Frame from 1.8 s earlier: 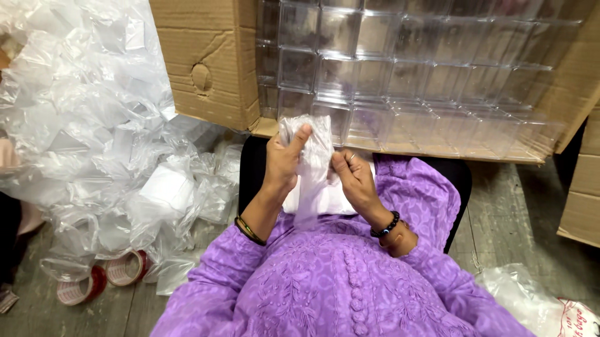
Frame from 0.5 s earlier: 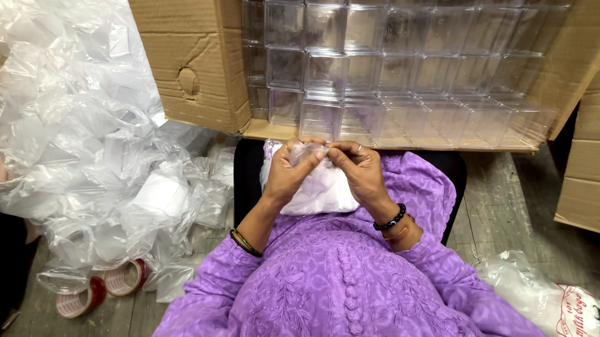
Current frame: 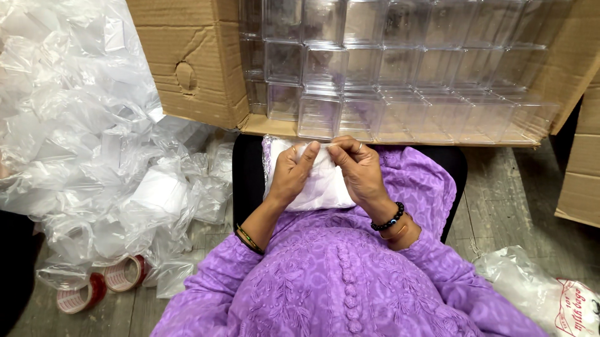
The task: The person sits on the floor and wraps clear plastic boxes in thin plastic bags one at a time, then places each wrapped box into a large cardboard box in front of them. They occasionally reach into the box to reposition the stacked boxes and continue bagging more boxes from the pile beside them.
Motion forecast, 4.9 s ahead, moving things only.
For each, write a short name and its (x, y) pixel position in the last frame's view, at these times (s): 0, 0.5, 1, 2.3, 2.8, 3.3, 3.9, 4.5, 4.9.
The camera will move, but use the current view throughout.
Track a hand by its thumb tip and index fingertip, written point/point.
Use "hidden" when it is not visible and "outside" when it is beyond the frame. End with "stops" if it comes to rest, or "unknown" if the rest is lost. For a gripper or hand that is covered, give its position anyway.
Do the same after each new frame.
thin clear plastic bag: (317, 164) (301, 190) (309, 157) (264, 181) (274, 131) (158, 175) (151, 161) stops
clear plastic box: (319, 116) (319, 116) (317, 122) (276, 180) (281, 127) (160, 172) (156, 160) stops
thin clear plastic bag: hidden hidden hidden hidden hidden hidden (286, 173) (313, 163) (319, 146)
left hand: (315, 148)/(319, 163) (277, 159)/(283, 161) (299, 101)/(304, 102) (310, 195)/(315, 203) (290, 189)/(293, 184) (148, 174)/(122, 191) (215, 124)/(213, 111) (294, 118)/(311, 107) (314, 135)/(319, 138)
right hand: (336, 151)/(332, 148) (346, 166)/(343, 159) (339, 109)/(340, 110) (294, 161)/(283, 154) (295, 136)/(300, 120) (283, 167)/(283, 151) (298, 171)/(297, 172) (322, 172)/(324, 163) (340, 148)/(344, 142)

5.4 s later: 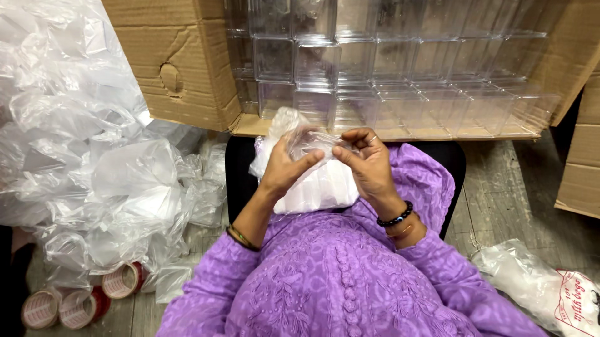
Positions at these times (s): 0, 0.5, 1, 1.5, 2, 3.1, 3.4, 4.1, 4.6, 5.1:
thin clear plastic bag: (300, 142) (298, 153) (305, 158) (310, 157) (299, 156) (318, 168) (320, 170) (321, 179) (333, 114) (336, 100)
clear plastic box: (355, 111) (355, 111) (355, 111) (355, 111) (355, 111) (355, 111) (355, 111) (355, 111) (351, 116) (347, 121)
left hand: (319, 145)/(313, 136) (320, 146)/(314, 130) (322, 152)/(321, 152) (323, 151)/(322, 139) (321, 145)/(322, 156) (320, 155)/(315, 166) (318, 158)/(320, 169) (297, 166)/(302, 183) (320, 86)/(324, 90) (325, 115)/(328, 119)
right hand: (338, 151)/(347, 134) (341, 153)/(341, 147) (339, 153)/(335, 147) (339, 152)/(336, 149) (344, 153)/(340, 149) (337, 160)/(334, 159) (337, 157)/(334, 161) (353, 153)/(351, 159) (386, 99)/(393, 100) (375, 111)/(375, 113)

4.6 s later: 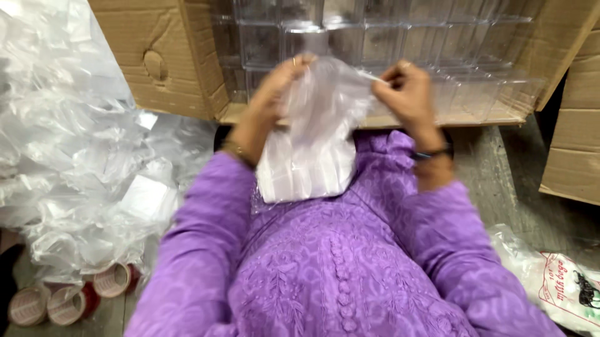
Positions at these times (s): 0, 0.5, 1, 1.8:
thin clear plastic bag: (323, 101) (327, 87) (318, 109) (151, 125)
clear plastic box: (340, 105) (338, 109) (322, 121) (150, 127)
left hand: (310, 72)/(314, 76) (316, 103)/(319, 107) (296, 109)/(299, 113) (152, 147)/(143, 136)
right hand: (376, 85)/(383, 86) (366, 98)/(366, 99) (347, 111)/(343, 115) (317, 139)/(316, 138)

